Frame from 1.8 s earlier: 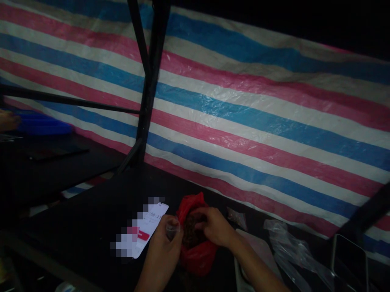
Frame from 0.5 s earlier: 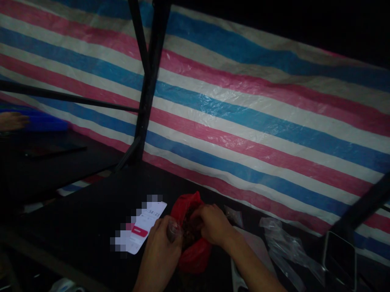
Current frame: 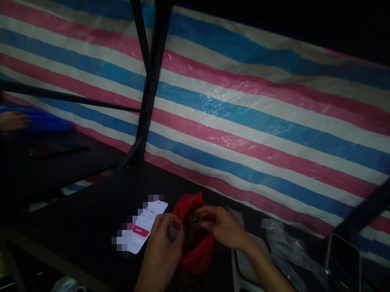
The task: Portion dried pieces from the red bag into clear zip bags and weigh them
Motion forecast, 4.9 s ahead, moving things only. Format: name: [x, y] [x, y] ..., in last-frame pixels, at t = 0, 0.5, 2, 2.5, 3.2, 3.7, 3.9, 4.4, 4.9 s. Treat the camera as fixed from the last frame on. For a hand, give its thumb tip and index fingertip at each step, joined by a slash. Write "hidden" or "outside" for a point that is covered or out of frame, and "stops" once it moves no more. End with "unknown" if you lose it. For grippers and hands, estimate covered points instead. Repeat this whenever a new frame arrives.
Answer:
clear zip bag with dried pieces: [173, 232] [180, 231] [178, 234] [172, 235] [183, 224] [189, 218] [191, 216] [190, 218] [188, 215]
small clear scoop cup: [195, 221] [186, 221] hidden [194, 226] [207, 223] stops
right hand: [201, 227]/[189, 217] [197, 220]/[182, 218] [189, 229]/[177, 224] [203, 225]/[193, 221] [216, 226]/[211, 226] [217, 226]/[212, 225] [217, 227]/[212, 225] [215, 226]/[210, 225] [216, 227]/[209, 226]

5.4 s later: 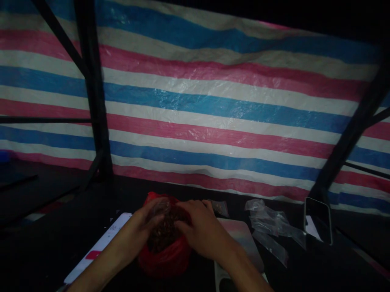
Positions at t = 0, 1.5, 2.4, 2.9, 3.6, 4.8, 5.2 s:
clear zip bag with dried pieces: [160, 210] [218, 215] [224, 222] [219, 222] [215, 223] [214, 223] [234, 241]
left hand: [165, 213]/[171, 202] [214, 209]/[208, 211] [216, 216]/[216, 220] [211, 218]/[213, 219] [206, 219]/[209, 220] [210, 218]/[212, 221] [202, 212]/[201, 209]
right hand: [177, 222]/[172, 209] [220, 205]/[218, 212] [226, 214]/[226, 221] [220, 211]/[216, 218] [217, 212]/[214, 217] [215, 213]/[212, 219] [233, 217]/[234, 211]

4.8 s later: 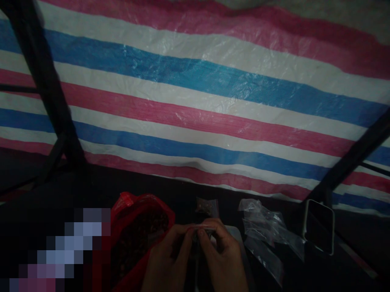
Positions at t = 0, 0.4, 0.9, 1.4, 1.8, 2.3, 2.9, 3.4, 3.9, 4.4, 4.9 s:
clear zip bag with dried pieces: [196, 244] [221, 265] [225, 264] [225, 264] [221, 257] [207, 251] [185, 241] [185, 244] [149, 236] [149, 233] [171, 232]
left hand: [193, 230]/[197, 231] [183, 223]/[185, 214] [177, 224]/[183, 226] [178, 231]/[186, 232] [186, 233]/[189, 231] [202, 248]/[205, 260] [189, 237]/[181, 257] [191, 271]/[181, 223] [159, 237]/[162, 225] [155, 239]/[157, 227] [166, 244]/[169, 217]
right hand: [199, 227]/[196, 232] [224, 226]/[226, 217] [280, 221]/[275, 219] [270, 225]/[263, 227] [220, 260]/[215, 251] [222, 253]/[211, 249] [187, 247]/[184, 257] [196, 227]/[195, 244] [161, 246]/[153, 230] [156, 241]/[158, 231] [171, 239]/[175, 230]

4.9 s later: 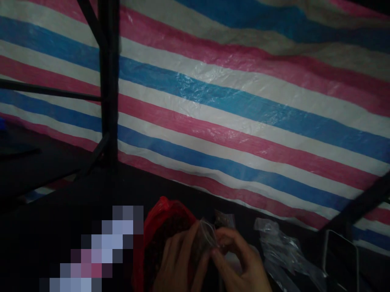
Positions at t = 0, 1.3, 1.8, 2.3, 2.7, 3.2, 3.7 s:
clear zip bag with dried pieces: [205, 240] [250, 269] [242, 264] [156, 243] [137, 244] [157, 238] [173, 242]
right hand: [210, 247]/[210, 239] [272, 244]/[262, 243] [257, 251]/[250, 243] [195, 238]/[188, 227] [182, 244]/[165, 236] [184, 234]/[178, 225] [192, 246]/[173, 231]

